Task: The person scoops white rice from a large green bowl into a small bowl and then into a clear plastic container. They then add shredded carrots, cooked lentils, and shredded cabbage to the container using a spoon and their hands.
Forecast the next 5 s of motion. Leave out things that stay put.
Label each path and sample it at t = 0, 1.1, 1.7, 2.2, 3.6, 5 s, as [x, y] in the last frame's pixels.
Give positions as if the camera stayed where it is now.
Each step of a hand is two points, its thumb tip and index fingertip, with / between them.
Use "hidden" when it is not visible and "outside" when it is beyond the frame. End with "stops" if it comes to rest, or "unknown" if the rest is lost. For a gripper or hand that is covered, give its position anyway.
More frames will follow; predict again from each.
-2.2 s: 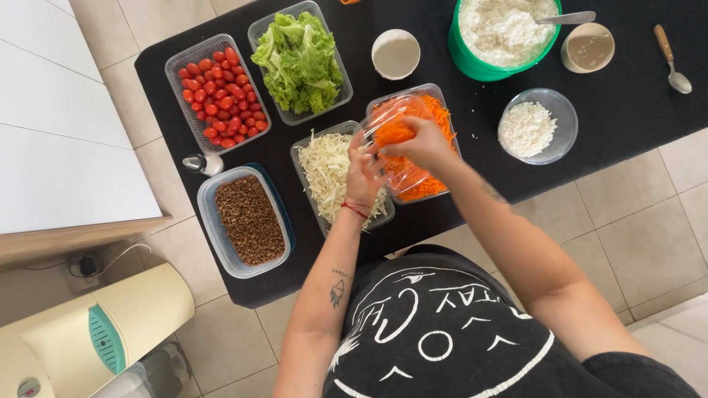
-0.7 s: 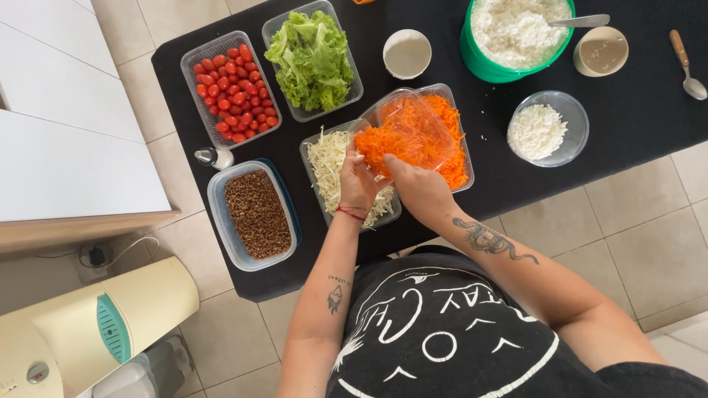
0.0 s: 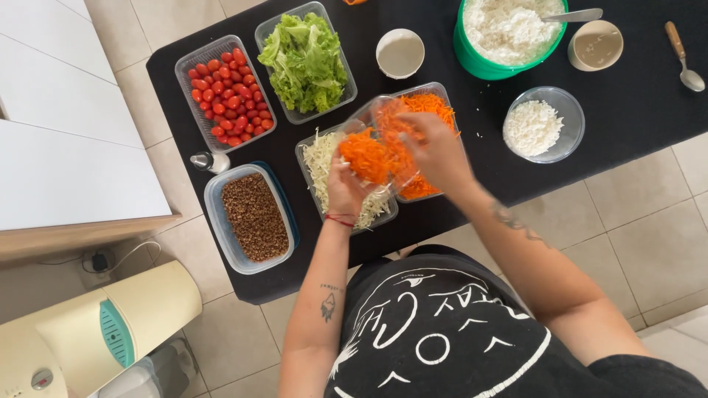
clear plastic container: [381, 142] [369, 143] [403, 137] [403, 140] [399, 144] [387, 142]
portion of shredded carrots: [364, 156] [351, 158] [383, 147] [380, 151] [386, 157] [372, 154]
left hand: [348, 162]/[344, 139] [332, 164]/[328, 143] [368, 151]/[362, 132] [369, 154]/[364, 137] [364, 155]/[363, 136] [352, 154]/[348, 135]
right hand: [401, 135]/[397, 114] [436, 153]/[443, 128] [390, 166]/[397, 138] [390, 175]/[391, 143] [396, 141]/[389, 125] [456, 141]/[460, 118]

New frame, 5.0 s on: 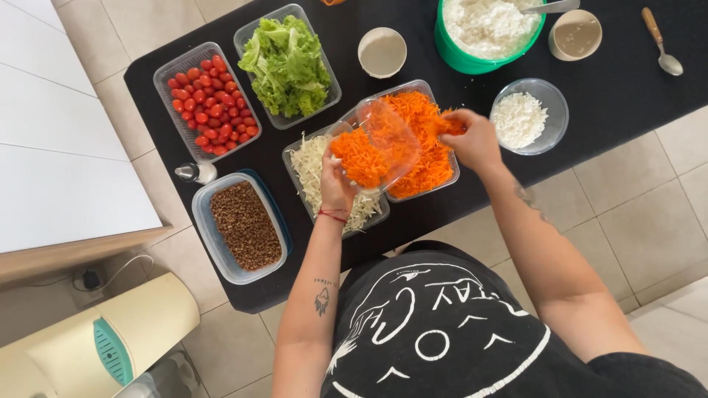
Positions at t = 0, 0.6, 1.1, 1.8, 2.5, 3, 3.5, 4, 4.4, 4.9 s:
clear plastic container: [374, 144] [400, 138] [398, 137] [397, 139] [397, 137] [400, 134] [398, 133] [394, 139] [393, 139] [371, 145]
portion of shredded carrots: [360, 157] [382, 147] [378, 148] [378, 149] [377, 144] [376, 141] [375, 140] [374, 150] [372, 149] [359, 156]
left hand: [339, 158]/[334, 139] [373, 156]/[366, 130] [366, 158]/[358, 133] [364, 155]/[356, 133] [366, 157]/[357, 133] [365, 153]/[355, 131] [364, 156]/[355, 133] [357, 151]/[354, 131] [355, 150]/[352, 128] [332, 155]/[328, 134]
right hand: [442, 139]/[444, 116] [383, 151]/[381, 132] [376, 156]/[366, 137] [384, 156]/[372, 144] [376, 152]/[382, 122] [369, 160]/[379, 120] [371, 163]/[381, 120] [368, 182]/[361, 142] [361, 187]/[354, 147] [433, 111]/[434, 96]

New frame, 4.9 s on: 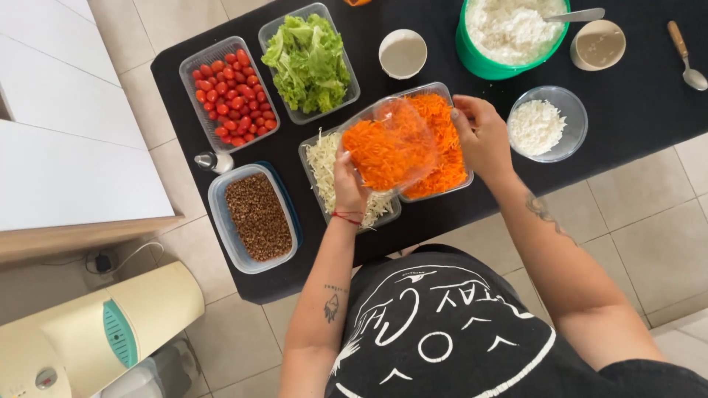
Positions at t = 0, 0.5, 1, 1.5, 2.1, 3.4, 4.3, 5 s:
clear plastic container: [387, 144] [356, 148] [376, 140] [406, 131] [409, 133] [413, 138] [414, 134] [409, 137]
portion of shredded carrots: [375, 154] [344, 161] [361, 151] [390, 140] [390, 139] [391, 145] stops
left hand: [348, 151]/[346, 131] [317, 162]/[310, 145] [336, 149]/[333, 130] [375, 141]/[368, 123] [370, 141]/[365, 126] [372, 142]/[372, 123] stops
right hand: [452, 113]/[453, 98] [424, 171]/[423, 157] [447, 152]/[446, 138] [400, 148]/[399, 133] [392, 160]/[383, 148] [386, 148]/[380, 140] [378, 188]/[374, 136] [425, 123]/[416, 103]

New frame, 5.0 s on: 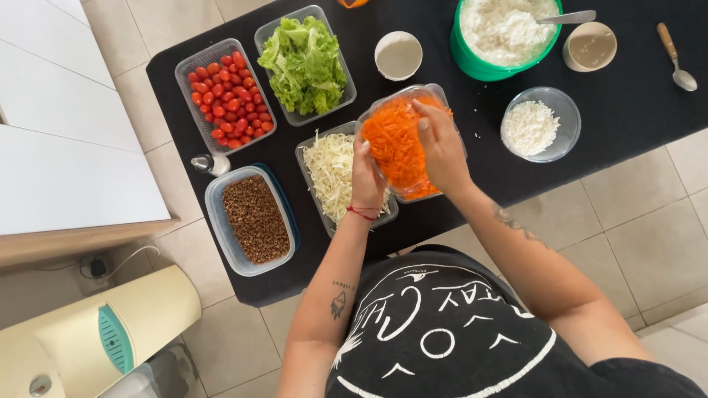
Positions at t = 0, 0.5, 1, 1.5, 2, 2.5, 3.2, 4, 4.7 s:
clear plastic container: [406, 136] [414, 134] [416, 138] [403, 131] [406, 132] [405, 137] [392, 139] [388, 132] [364, 137]
portion of shredded carrots: [392, 145] [396, 143] [394, 145] [389, 143] [389, 142] [388, 144] [384, 151] [377, 147] [351, 152]
left hand: [369, 141]/[369, 118] [375, 145]/[371, 122] [376, 143]/[374, 123] [365, 141]/[364, 119] [366, 138]/[366, 119] [365, 140]/[364, 123] [356, 143]/[354, 125] [353, 144]/[349, 124] [325, 153]/[321, 135]
right hand: [421, 121]/[412, 102] [410, 110]/[397, 110] [390, 125]/[392, 119] [407, 131]/[403, 111] [388, 193]/[387, 163] [385, 196]/[379, 175] [424, 143]/[409, 131] [391, 176]/[399, 143] [420, 173]/[416, 148]

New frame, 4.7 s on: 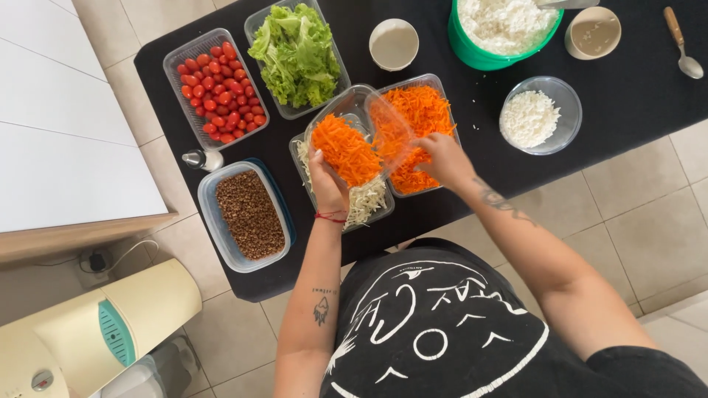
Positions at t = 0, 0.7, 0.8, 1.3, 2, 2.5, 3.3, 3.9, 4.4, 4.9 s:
clear plastic container: [360, 135] [353, 136] [356, 137] [392, 131] [398, 134] [399, 135] [399, 135] [397, 135] [397, 126] [391, 127]
portion of shredded carrots: [346, 150] [340, 151] [342, 150] [377, 140] [380, 143] [382, 142] [380, 142] [384, 145] [379, 136] [379, 141]
left hand: [319, 152]/[315, 133] [311, 151]/[307, 134] [315, 149]/[311, 132] [354, 129]/[353, 115] [356, 135]/[357, 119] [358, 134]/[358, 117] [359, 138]/[361, 123] [356, 137]/[356, 119] [359, 137]/[352, 120] [351, 138]/[348, 120]
right hand: [418, 170]/[413, 144] [411, 153]/[410, 145] [428, 145]/[428, 134] [396, 163]/[391, 151] [395, 171]/[386, 162] [390, 173]/[389, 172] [377, 168]/[372, 147] [401, 175]/[402, 132] [381, 134]/[396, 126] [410, 158]/[411, 140]

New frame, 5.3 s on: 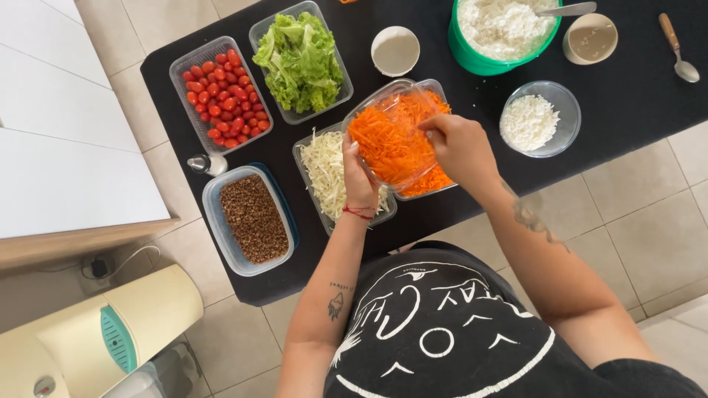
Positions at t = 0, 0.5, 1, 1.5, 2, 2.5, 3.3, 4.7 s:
clear plastic container: [395, 134] [395, 134] [393, 131] [395, 118] [389, 120] [375, 129] [401, 132] [411, 134]
portion of shredded carrots: [384, 146] [385, 146] [383, 142] [382, 130] [375, 134] [361, 142] [389, 143] [395, 137]
left hand: [356, 141]/[352, 122] [358, 143]/[355, 122] [356, 139]/[356, 120] [355, 130]/[348, 113] [349, 137]/[338, 120] [335, 143]/[328, 129] [365, 135]/[360, 119] [371, 137]/[367, 119]
right hand: [428, 131]/[421, 127] [421, 131]/[411, 129] [413, 136]/[413, 114] [391, 172]/[400, 171] [394, 178]/[398, 174] [436, 176]/[429, 161] [420, 140]/[425, 119] [407, 160]/[405, 155]

